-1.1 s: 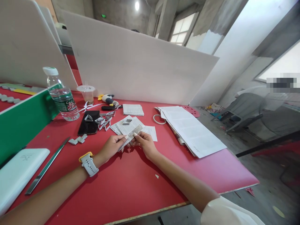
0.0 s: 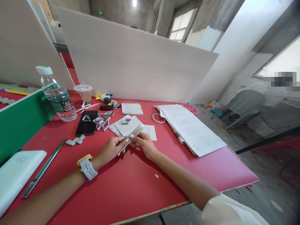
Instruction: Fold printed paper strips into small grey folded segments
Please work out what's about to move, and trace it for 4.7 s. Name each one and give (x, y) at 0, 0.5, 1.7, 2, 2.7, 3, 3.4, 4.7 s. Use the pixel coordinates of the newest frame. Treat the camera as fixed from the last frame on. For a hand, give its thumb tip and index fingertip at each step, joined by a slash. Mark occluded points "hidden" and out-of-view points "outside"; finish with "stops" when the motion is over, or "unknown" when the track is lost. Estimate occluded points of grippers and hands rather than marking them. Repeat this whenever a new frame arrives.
printed paper strip: (131, 138) (132, 139) (134, 141) (133, 142) (129, 145) (128, 146) (131, 138) (129, 139)
left hand: (130, 139)/(131, 144) (131, 138)/(133, 146) (132, 144)/(133, 149) (133, 145)/(133, 137) (132, 141)/(134, 146) (131, 141)/(135, 141) (126, 142)/(130, 134) (121, 143)/(131, 137)
right hand: (131, 136)/(132, 139) (135, 131)/(136, 138) (133, 134)/(136, 139) (139, 127)/(139, 133) (135, 133)/(132, 138) (132, 134)/(134, 138) (129, 138)/(131, 143) (132, 138)/(129, 140)

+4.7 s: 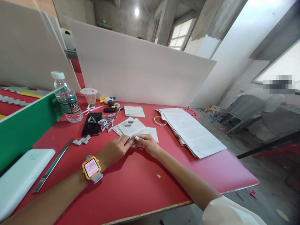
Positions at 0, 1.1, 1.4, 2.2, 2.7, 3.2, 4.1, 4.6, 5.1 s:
printed paper strip: (133, 139) (127, 146) (131, 143) (135, 142) (136, 141) (135, 149) (134, 139) stops
left hand: (126, 143)/(135, 138) (134, 140)/(131, 151) (135, 141)/(131, 151) (137, 146)/(136, 149) (136, 145)/(135, 133) (129, 147)/(138, 147) (132, 139)/(130, 145) (132, 141)/(128, 147) (133, 141)/(131, 141)
right hand: (137, 138)/(133, 141) (136, 135)/(136, 143) (134, 138)/(135, 143) (141, 132)/(144, 140) (137, 135)/(138, 139) (134, 139)/(140, 145) (136, 140)/(137, 147) (134, 142)/(136, 152) (135, 137)/(135, 147)

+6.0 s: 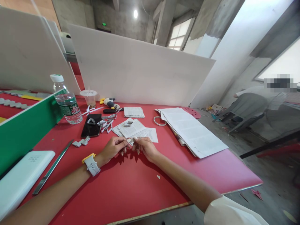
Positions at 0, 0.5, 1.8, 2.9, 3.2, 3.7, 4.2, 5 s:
printed paper strip: (131, 142) (131, 143) (133, 148) (134, 152) (133, 152) (134, 152) (134, 152) (132, 153)
left hand: (132, 140)/(129, 148) (132, 140)/(127, 151) (130, 142)/(131, 143) (129, 143)/(136, 136) (127, 142)/(134, 132) (131, 149)/(139, 136) (132, 146)/(136, 132) (128, 142)/(134, 139)
right hand: (134, 137)/(135, 147) (132, 146)/(127, 135) (130, 143)/(134, 141) (131, 148)/(132, 148) (131, 149)/(131, 150) (131, 147)/(133, 148) (131, 145)/(133, 147) (129, 148)/(131, 150)

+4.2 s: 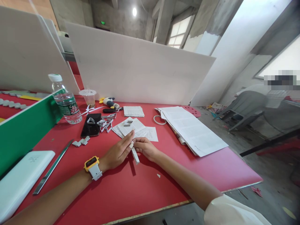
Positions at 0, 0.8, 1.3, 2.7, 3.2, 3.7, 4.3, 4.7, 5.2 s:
printed paper strip: (134, 151) (132, 152) (131, 151) (129, 152) (132, 152) (134, 145) (120, 141) (114, 138) (111, 135)
left hand: (132, 146)/(136, 131) (128, 142)/(133, 138) (124, 143)/(133, 139) (130, 139)/(130, 138) (131, 139)/(129, 143) (125, 140)/(133, 134) (119, 145)/(121, 144) (114, 141)/(114, 139) (112, 140)/(109, 137)
right hand: (131, 144)/(133, 146) (129, 147)/(131, 149) (130, 147)/(130, 147) (127, 147)/(130, 150) (128, 147)/(129, 152) (132, 140)/(135, 142) (118, 137)/(121, 138) (114, 133)/(119, 135) (113, 136)/(118, 136)

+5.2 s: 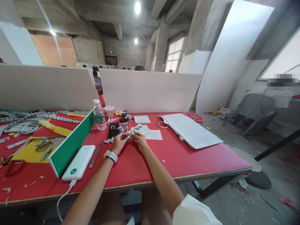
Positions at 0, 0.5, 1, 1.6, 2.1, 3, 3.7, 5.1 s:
printed paper strip: (130, 134) (130, 135) (130, 134) (129, 134) (130, 136) (131, 135) (129, 135) (120, 141)
left hand: (131, 136)/(129, 136) (130, 137)/(128, 132) (128, 135)/(126, 129) (129, 135)/(127, 136) (131, 137)/(128, 138) (131, 136)/(127, 140) (131, 138)/(132, 137) (116, 132)/(110, 130)

